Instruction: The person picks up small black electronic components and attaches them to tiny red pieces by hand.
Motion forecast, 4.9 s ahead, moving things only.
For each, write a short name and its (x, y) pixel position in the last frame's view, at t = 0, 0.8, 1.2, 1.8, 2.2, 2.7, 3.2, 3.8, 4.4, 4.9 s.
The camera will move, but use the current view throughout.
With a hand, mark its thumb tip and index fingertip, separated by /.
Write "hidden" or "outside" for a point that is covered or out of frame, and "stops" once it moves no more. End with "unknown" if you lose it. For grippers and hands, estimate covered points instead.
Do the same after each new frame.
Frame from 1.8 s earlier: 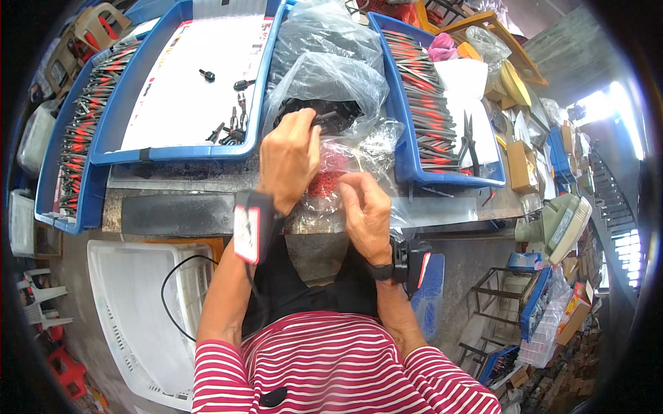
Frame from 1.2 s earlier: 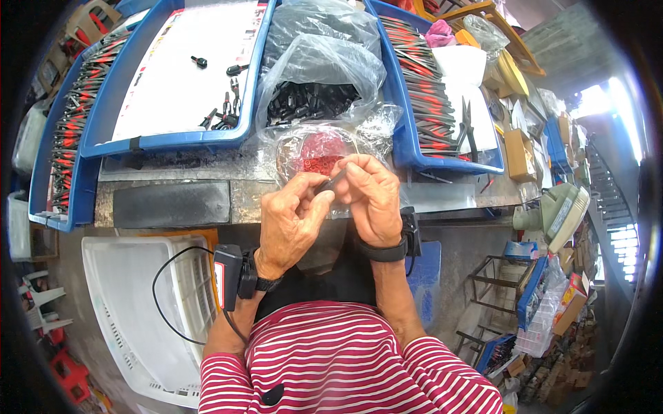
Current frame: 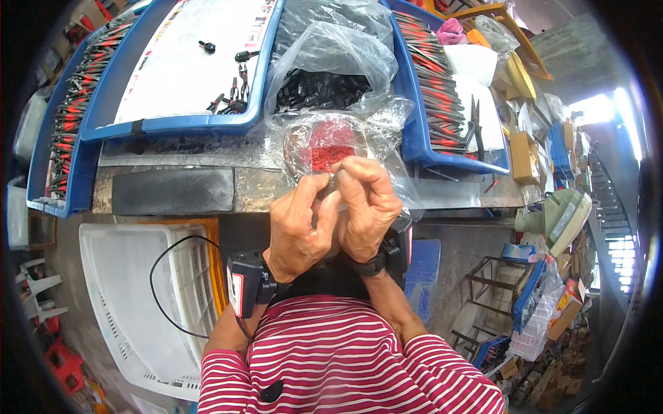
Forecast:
small black component: (330, 183) (320, 193) (317, 191) (307, 204) (310, 203) (218, 96) hidden hidden hidden hidden
small black component: hidden hidden hidden hidden hidden hidden hidden hidden (320, 113) (335, 177)
left hand: (331, 196)/(328, 179) (316, 205)/(316, 194) (313, 197)/(317, 192) (302, 211)/(302, 200) (310, 209)/(308, 199) (221, 105)/(220, 91) (297, 90)/(304, 76) (330, 93)/(319, 88) (315, 119)/(317, 107) (333, 190)/(331, 179)
right hand: (343, 175)/(346, 163) (337, 182)/(333, 178) (337, 186)/(328, 180) (330, 200)/(329, 194) (321, 204)/(318, 194) (341, 166)/(340, 159) (325, 168)/(332, 168) (337, 167)/(340, 167) (351, 160)/(356, 157) (346, 166)/(348, 157)

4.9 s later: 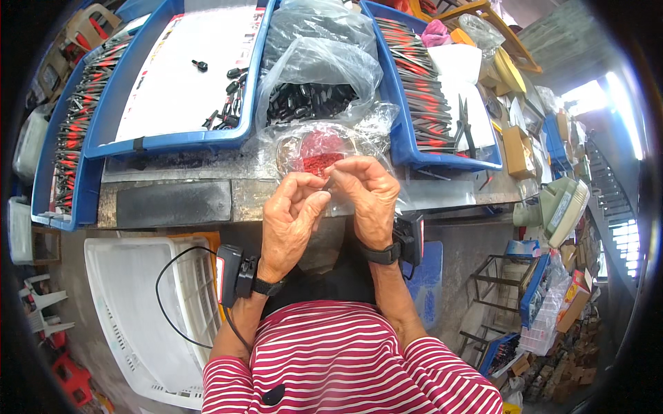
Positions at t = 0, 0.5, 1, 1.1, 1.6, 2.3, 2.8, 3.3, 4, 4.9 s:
small black component: (326, 184) (322, 184) (321, 186) (320, 187) (318, 185) (313, 192) (310, 197) (306, 211) hidden hidden
left hand: (325, 196)/(323, 186) (318, 194)/(316, 184) (318, 198)/(316, 194) (317, 197)/(316, 194) (316, 190)/(317, 180) (307, 176)/(311, 163) (309, 206)/(304, 185) (306, 216)/(300, 191) (228, 123)/(221, 111) (315, 107)/(312, 92)
right hand: (337, 173)/(339, 164) (335, 178)/(333, 168) (330, 186)/(334, 169) (327, 188)/(332, 170) (328, 188)/(332, 165) (320, 216)/(330, 177) (327, 198)/(326, 188) (324, 210)/(321, 202) (334, 179)/(333, 167) (326, 173)/(327, 172)

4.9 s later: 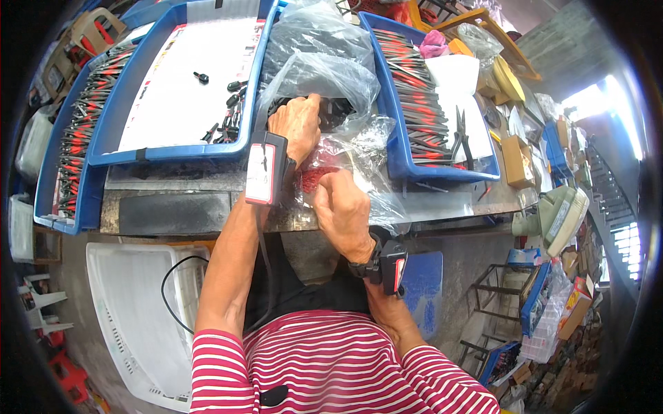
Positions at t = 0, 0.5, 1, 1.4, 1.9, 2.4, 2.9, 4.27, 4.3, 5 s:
small black component: hidden hidden (283, 178) (317, 199) (314, 200) (322, 192) (319, 197) (308, 210) stops
left hand: (315, 120)/(312, 105) (315, 111)/(312, 101) (291, 185)/(280, 174) (322, 205)/(314, 198) (321, 204)/(315, 188) (319, 203)/(315, 188) (317, 208)/(318, 196) (297, 216)/(304, 209) (297, 217)/(304, 209) (305, 216)/(303, 205)
right hand: (324, 185)/(325, 185) (316, 187)/(322, 183) (333, 180)/(333, 177) (340, 180)/(333, 182) (336, 185)/(332, 179) (331, 190)/(331, 182) (340, 186)/(335, 181) (324, 207)/(323, 200) (324, 207)/(323, 201) (320, 211)/(315, 203)

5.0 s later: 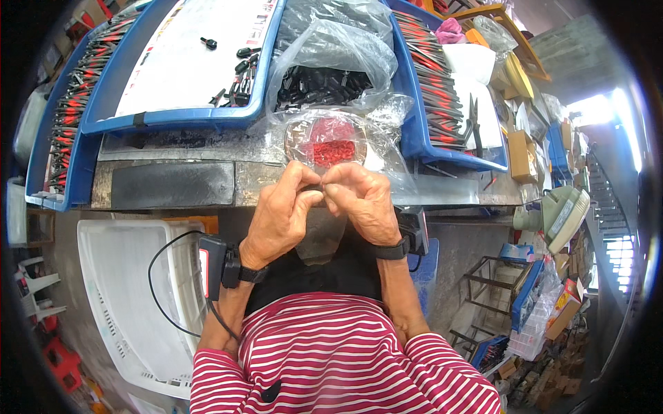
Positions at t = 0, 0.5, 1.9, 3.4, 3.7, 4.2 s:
small black component: (315, 187) (211, 69) hidden hidden hidden hidden
small black component: hidden hidden (319, 132) (329, 179) (331, 176) hidden
left hand: (314, 191)/(312, 179) (209, 71)/(208, 61) (297, 138)/(300, 128) (320, 186)/(320, 180) (325, 183)/(325, 170) (327, 180)/(333, 162)
right hand: (330, 187)/(325, 178) (325, 158)/(330, 157) (361, 147)/(361, 146) (349, 169)/(339, 168) (344, 175)/(343, 167) (339, 173)/(345, 169)

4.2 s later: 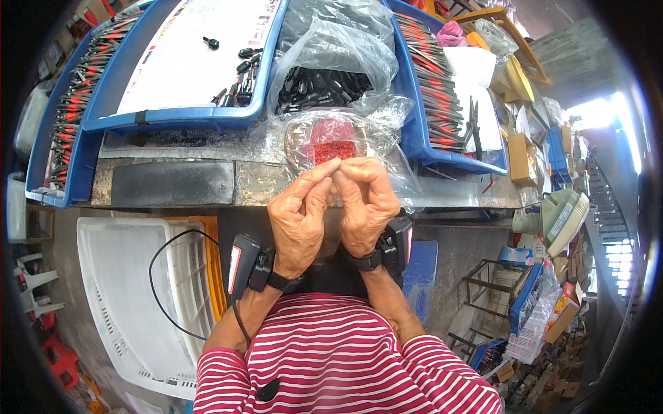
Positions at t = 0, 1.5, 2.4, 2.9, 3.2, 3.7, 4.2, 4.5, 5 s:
small black component: hidden hidden hidden hidden hidden hidden (303, 128) (310, 151) (324, 160)
left hand: (327, 180)/(333, 162) (309, 183)/(302, 163) (255, 107)/(248, 100) (289, 78)/(302, 66) (318, 103)/(322, 91) (323, 96)/(324, 84) (306, 132)/(306, 106) (316, 160)/(317, 136) (324, 164)/(326, 147)
right hand: (339, 174)/(345, 170) (331, 180)/(331, 174) (343, 161)/(343, 154) (324, 161)/(330, 159) (321, 160)/(326, 158) (330, 156)/(333, 155) (339, 156)/(340, 152) stops

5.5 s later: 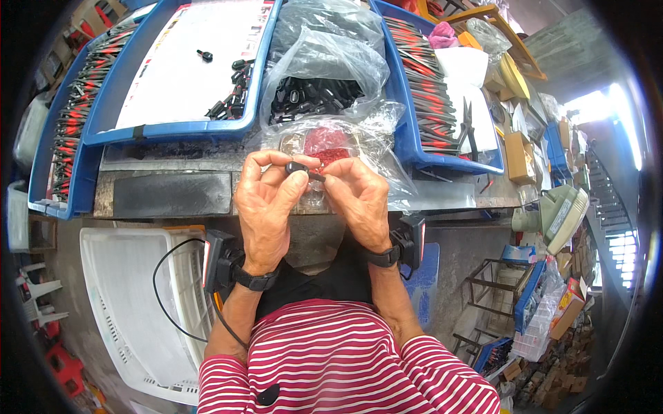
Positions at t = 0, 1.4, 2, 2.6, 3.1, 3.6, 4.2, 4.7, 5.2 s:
small black component: (300, 170) (321, 188) (316, 182) (311, 176) (301, 194) (299, 200) (303, 198) (198, 86) hidden
left hand: (299, 174)/(289, 156) (314, 198)/(317, 183) (319, 189)/(322, 163) (306, 186)/(310, 167) (295, 202)/(302, 182) (295, 206)/(301, 187) (302, 203)/(302, 184) (193, 93)/(198, 79) (315, 103)/(325, 95)
right hand: (328, 176)/(327, 173) (326, 185)/(331, 175) (326, 176)/(332, 167) (333, 176)/(332, 166) (325, 192)/(323, 183) (323, 199)/(323, 190) (314, 202)/(310, 191) (325, 169)/(327, 164) (320, 167)/(325, 165)

